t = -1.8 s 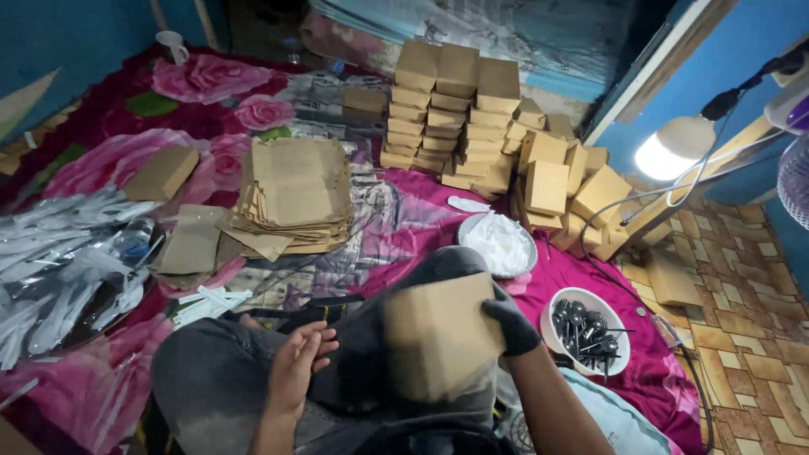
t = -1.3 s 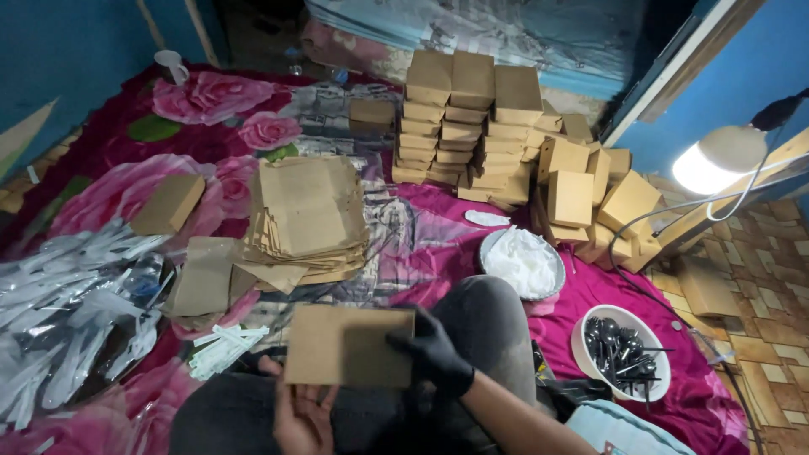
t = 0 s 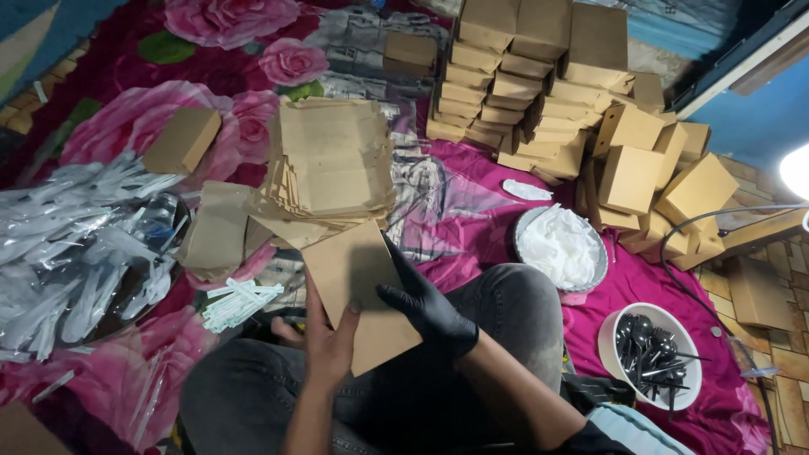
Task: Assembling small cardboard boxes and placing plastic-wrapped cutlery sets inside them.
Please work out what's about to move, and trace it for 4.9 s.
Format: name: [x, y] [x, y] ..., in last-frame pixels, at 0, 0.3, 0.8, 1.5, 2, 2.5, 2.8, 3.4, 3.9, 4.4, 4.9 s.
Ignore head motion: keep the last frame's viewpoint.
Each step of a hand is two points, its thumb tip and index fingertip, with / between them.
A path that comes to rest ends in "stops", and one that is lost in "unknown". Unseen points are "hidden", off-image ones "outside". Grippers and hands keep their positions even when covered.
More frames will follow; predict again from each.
folded brown cardboard box: [360, 297] [351, 294] [393, 341] [372, 345] [384, 365] [401, 295] [387, 282] [385, 253] [491, 144] [440, 130] [420, 102]
left hand: [355, 306]/[313, 267] [343, 308]/[296, 269] [380, 350]/[366, 293] [347, 352]/[327, 314] [348, 359]/[322, 311] [359, 312]/[330, 284] [344, 286]/[329, 285] [387, 304]/[361, 273] [429, 319]/[426, 274] [413, 330]/[415, 305] [426, 354]/[421, 333]
right hand: [379, 294]/[383, 241] [390, 319]/[384, 267] [419, 232]/[404, 204] [418, 313]/[411, 264] [449, 266]/[400, 261] [435, 282]/[392, 277] [435, 282]/[391, 274] [416, 289]/[424, 255] [512, 179]/[507, 172] [465, 148]/[461, 142] [433, 115]/[421, 120]

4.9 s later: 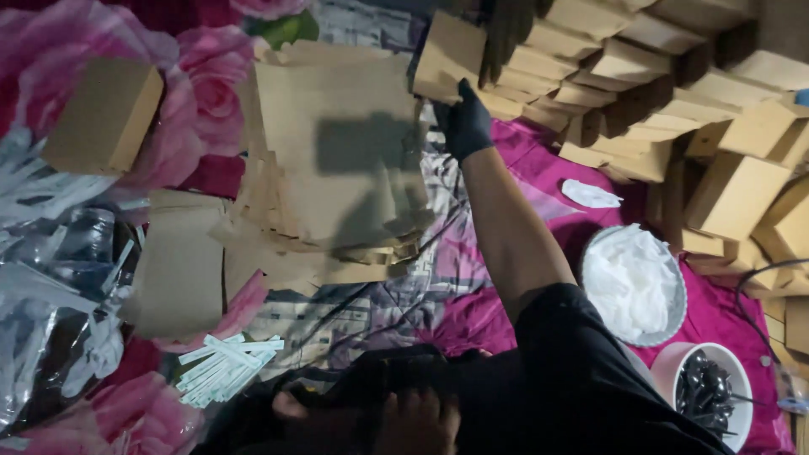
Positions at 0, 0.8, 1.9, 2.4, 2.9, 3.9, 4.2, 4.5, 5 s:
flat die-cut cardboard box blank: [339, 149] [339, 149] [339, 149] [339, 149] [336, 156] [333, 156] [326, 152] [340, 173] [335, 176]
left hand: [451, 427]/[444, 396] [456, 421]/[458, 408] [457, 417]/[433, 405] [449, 427]/[449, 401] [451, 428]/[443, 396] [447, 426]/[440, 398] [442, 425]/[436, 399] [442, 418]/[436, 387] [442, 417]/[433, 380]
right hand: [467, 82]/[446, 85] [453, 97]/[456, 65] [444, 103]/[426, 51] [353, 270]/[330, 201] [358, 259]/[336, 234] [363, 231]/[351, 230] [367, 225]/[349, 210] [376, 244]/[368, 243] [382, 264]/[365, 260]

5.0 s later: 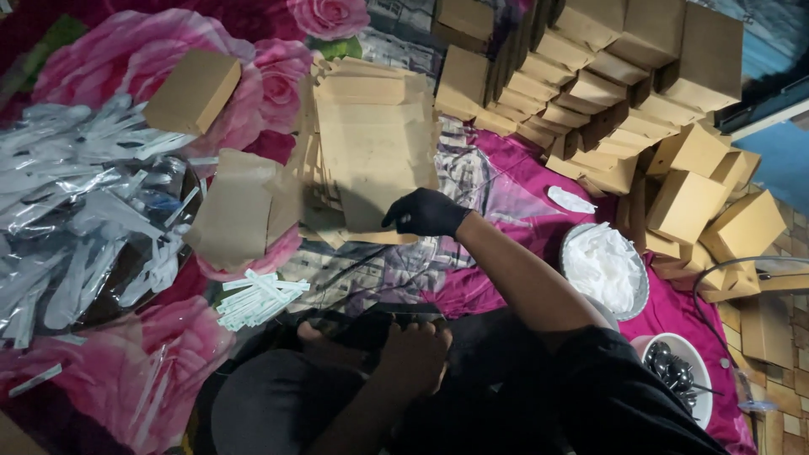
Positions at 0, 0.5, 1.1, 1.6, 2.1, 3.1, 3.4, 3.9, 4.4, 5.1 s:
flat die-cut cardboard box blank: [374, 154] [378, 125] [482, 233] [563, 264] [635, 373] [572, 365] [572, 355] [548, 359] [527, 350] [545, 360]
left hand: [441, 362]/[436, 330] [433, 339]/[422, 317] [419, 303]/[412, 266] [558, 378]/[542, 363] outside [540, 445]/[518, 435] [526, 438]/[515, 417] [529, 449]/[515, 453] outside [498, 446]/[507, 443]
right hand: [403, 229]/[390, 224] [444, 161]/[439, 149] [644, 239]/[640, 228] [708, 324]/[726, 299] outside outside outside outside/[573, 439] [583, 453]/[616, 399] outside

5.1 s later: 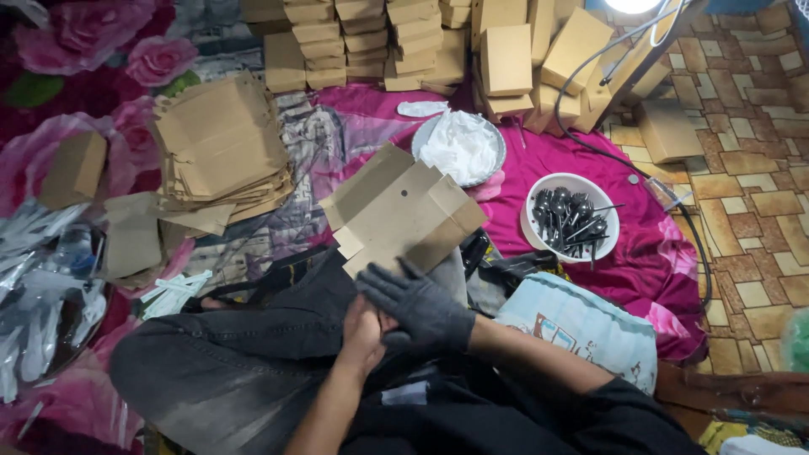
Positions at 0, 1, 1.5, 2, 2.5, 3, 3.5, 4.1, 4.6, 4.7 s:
flat die-cut cardboard box blank: [399, 217] [395, 221] [392, 222] [391, 206] [427, 226] [426, 231] [416, 238] [427, 230] [418, 230] [413, 233]
left hand: [373, 290]/[383, 287] [371, 292]/[381, 280] [363, 284]/[353, 274] [357, 292]/[358, 263] [388, 269]/[378, 264] [391, 273]/[378, 275] [389, 280]/[382, 270] [392, 296]/[392, 280] [399, 287]/[396, 269] [397, 288]/[393, 273]
right hand: [384, 347]/[360, 285] [381, 321]/[373, 255] [408, 296]/[392, 245] [457, 243]/[438, 233] [462, 235]/[458, 214] [450, 230]/[447, 206] [436, 234]/[437, 207] [363, 327]/[336, 272] [389, 285]/[374, 236] [398, 270]/[389, 220]

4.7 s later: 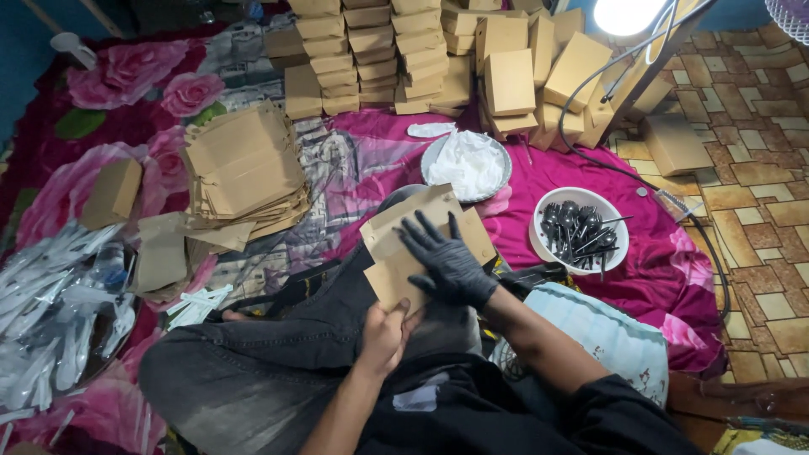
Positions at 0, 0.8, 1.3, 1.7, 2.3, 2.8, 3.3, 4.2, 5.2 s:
flat die-cut cardboard box blank: [423, 246] [420, 244] [437, 247] [432, 249] [412, 276] [432, 271] [440, 219] [432, 216] [416, 216]
left hand: [408, 299]/[404, 286] [406, 299]/[410, 286] [388, 292]/[407, 283] [381, 289]/[402, 281] [358, 264]/[365, 260] [454, 207]/[450, 210] [420, 288]/[421, 261] [400, 270]/[399, 263] [404, 263]/[374, 242]
right hand: [409, 281]/[401, 234] [423, 257]/[428, 207] [371, 336]/[350, 280] [424, 315]/[400, 264] [501, 215]/[500, 182] [467, 262]/[457, 244] [490, 232]/[479, 220] [453, 276]/[435, 258] [440, 257]/[429, 245]

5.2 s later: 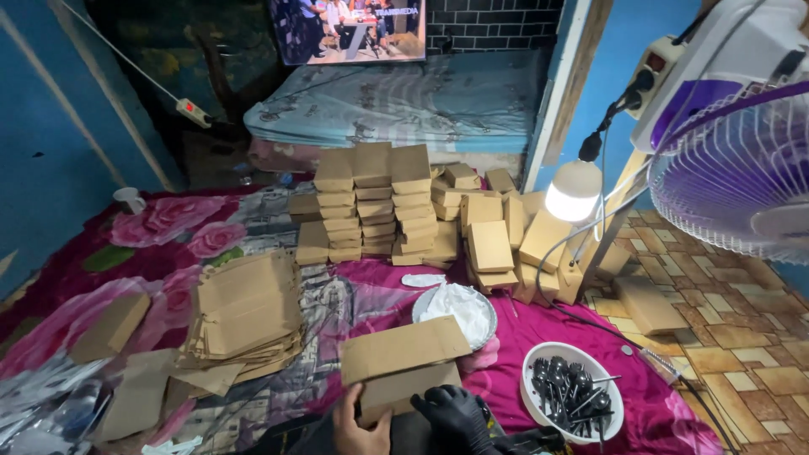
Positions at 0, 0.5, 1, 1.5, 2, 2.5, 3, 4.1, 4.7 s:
flat die-cut cardboard box blank: [404, 363] [395, 364] [381, 375] [380, 373] [381, 374] [379, 364] [376, 367] [408, 371] [414, 401]
left hand: [390, 414]/[361, 389] [379, 422]/[381, 412] [385, 432]/[383, 426] [379, 436]/[384, 428] [373, 440]/[379, 426] [366, 440]/[376, 425] [364, 428]/[368, 423] [373, 398]/[372, 411] [384, 422]/[370, 427]
right hand: [427, 410]/[416, 395] [396, 446]/[381, 413] [430, 416]/[424, 371] [411, 446]/[396, 395] outside/[373, 427] outside/[370, 427] [424, 414]/[412, 370] [461, 379]/[459, 372] [456, 382]/[460, 355]

